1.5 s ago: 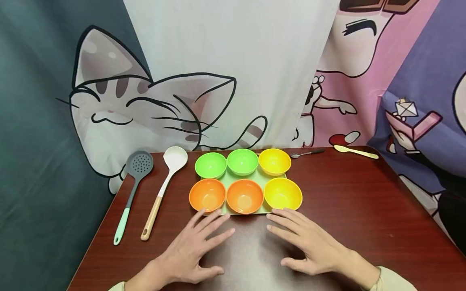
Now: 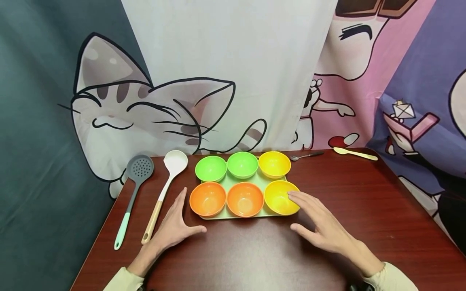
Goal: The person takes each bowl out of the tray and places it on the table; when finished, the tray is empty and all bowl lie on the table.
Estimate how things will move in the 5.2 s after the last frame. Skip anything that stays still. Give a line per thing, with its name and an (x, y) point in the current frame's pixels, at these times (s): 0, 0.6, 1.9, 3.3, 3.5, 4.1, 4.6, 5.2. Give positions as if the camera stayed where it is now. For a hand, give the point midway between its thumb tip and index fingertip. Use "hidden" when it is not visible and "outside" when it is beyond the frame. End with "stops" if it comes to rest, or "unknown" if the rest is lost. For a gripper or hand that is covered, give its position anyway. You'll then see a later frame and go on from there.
yellow plastic bowl: (282, 198) (282, 198) (282, 198) (282, 197) (283, 199) (284, 198) (284, 197) (293, 191)
right hand: (289, 213) (301, 193) (295, 185) (294, 188) (294, 188) (295, 188) (296, 187) (306, 182)

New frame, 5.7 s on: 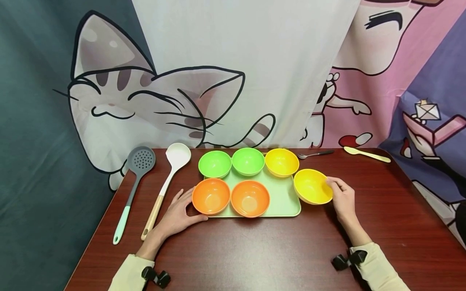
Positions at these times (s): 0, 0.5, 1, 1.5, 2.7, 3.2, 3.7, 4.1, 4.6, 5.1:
yellow plastic bowl: (314, 187) (325, 182) (341, 176) (367, 172) (392, 171) stops
right hand: (326, 180) (340, 177) (359, 176) (386, 176) (409, 181) (412, 181) (412, 183) (412, 185) (395, 179) (376, 175)

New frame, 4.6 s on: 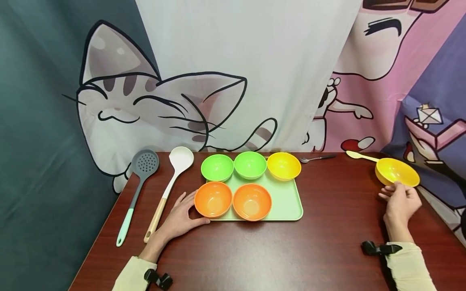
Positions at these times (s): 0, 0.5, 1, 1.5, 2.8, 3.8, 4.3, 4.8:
right hand: (398, 183) (378, 179) (365, 177) (345, 176) (303, 165) (297, 163) stops

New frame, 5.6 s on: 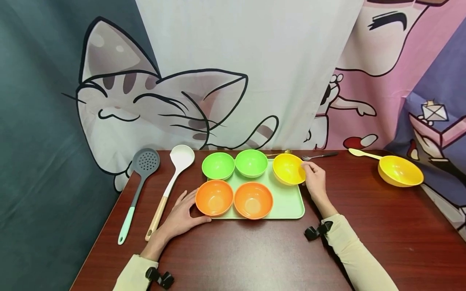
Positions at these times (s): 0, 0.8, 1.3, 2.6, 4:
yellow plastic bowl: (290, 170) (294, 167) (303, 166) (348, 167) (363, 170)
right hand: (302, 164) (308, 163) (318, 164) (364, 173) (381, 177)

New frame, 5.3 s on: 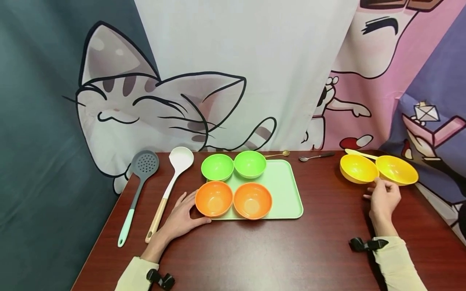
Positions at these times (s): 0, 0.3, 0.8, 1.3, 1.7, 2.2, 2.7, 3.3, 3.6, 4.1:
right hand: (380, 180) (377, 180) (366, 180) (350, 179) (340, 178) (320, 180) (300, 185) (286, 192) (279, 195) (270, 193)

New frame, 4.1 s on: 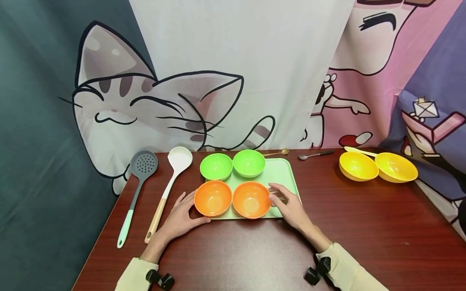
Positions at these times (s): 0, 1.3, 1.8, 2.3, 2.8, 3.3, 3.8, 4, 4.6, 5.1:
orange plastic bowl: (251, 200) (252, 200) (253, 201) (253, 200) (261, 193) (276, 184) (294, 174) (295, 171) (304, 167) (309, 167)
right hand: (268, 192) (263, 194) (264, 195) (265, 194) (273, 188) (287, 179) (306, 173) (309, 172) (319, 173) (324, 172)

